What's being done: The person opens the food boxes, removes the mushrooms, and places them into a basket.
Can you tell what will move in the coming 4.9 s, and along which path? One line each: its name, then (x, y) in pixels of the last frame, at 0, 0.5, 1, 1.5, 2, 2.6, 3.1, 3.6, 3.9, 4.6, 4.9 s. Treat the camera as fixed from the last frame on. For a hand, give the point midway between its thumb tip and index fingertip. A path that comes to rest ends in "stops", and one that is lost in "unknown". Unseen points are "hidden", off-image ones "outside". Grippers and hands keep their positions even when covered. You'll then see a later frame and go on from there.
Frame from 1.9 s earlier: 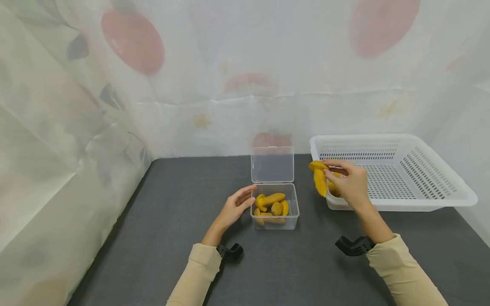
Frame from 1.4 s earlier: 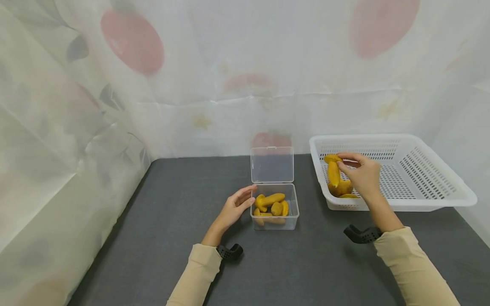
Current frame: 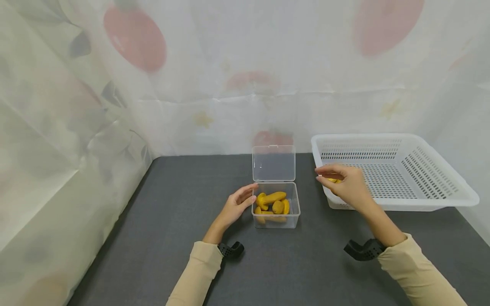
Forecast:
yellow mushroom: (282, 207) (282, 207) (282, 207) (282, 207) (280, 206) (280, 205) (280, 205) (281, 201) (283, 199) (304, 185) (316, 182)
right hand: (314, 177) (295, 190) (279, 200) (272, 205) (270, 208) (270, 209) (270, 203) (275, 195) (279, 192) (304, 179) (318, 176)

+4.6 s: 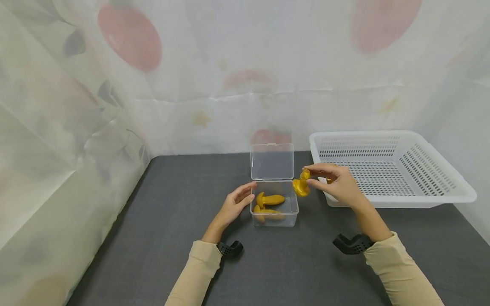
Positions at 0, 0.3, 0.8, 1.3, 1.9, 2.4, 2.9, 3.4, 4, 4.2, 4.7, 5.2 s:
yellow mushroom: (302, 184) (315, 180) (335, 174) (356, 175) (371, 180) stops
right hand: (303, 178) (317, 174) (339, 169) (359, 168) (371, 173) (357, 178) (332, 186) (311, 190) (286, 194) (279, 196) (267, 200) (258, 205)

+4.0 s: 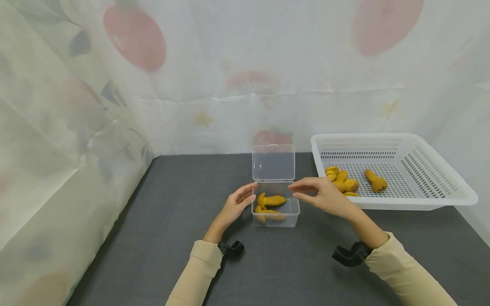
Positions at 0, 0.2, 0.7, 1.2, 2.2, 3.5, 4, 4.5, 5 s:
yellow mushroom: (268, 215) (268, 215) (268, 215) (268, 215) (268, 215) (268, 206) (271, 198) (277, 185) (296, 175)
right hand: (287, 194) (280, 197) (268, 200) (260, 206) (260, 214) (263, 205) (267, 196) (274, 185) (293, 175)

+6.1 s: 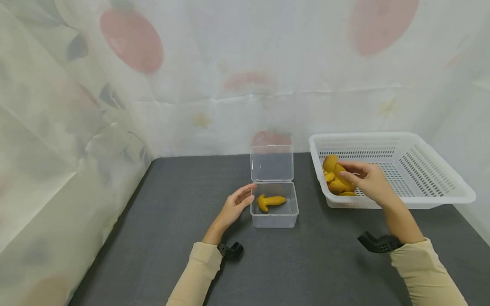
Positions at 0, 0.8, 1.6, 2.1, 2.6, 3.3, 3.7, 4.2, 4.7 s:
yellow mushroom: (338, 170) (346, 190) stops
right hand: (334, 169) (341, 177) (324, 184) (303, 189) (286, 192) (266, 198) (261, 199) (257, 200) (256, 203)

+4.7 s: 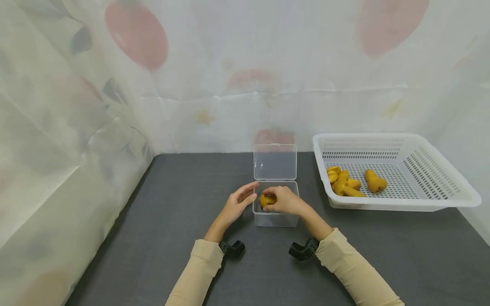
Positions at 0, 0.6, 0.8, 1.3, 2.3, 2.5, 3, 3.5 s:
yellow mushroom: (269, 201) (270, 202) (271, 203) (271, 204) (271, 192) (272, 192) (275, 190) (287, 183)
right hand: (258, 202) (263, 201) (264, 202) (267, 203) (266, 190) (267, 190) (271, 186) (282, 180)

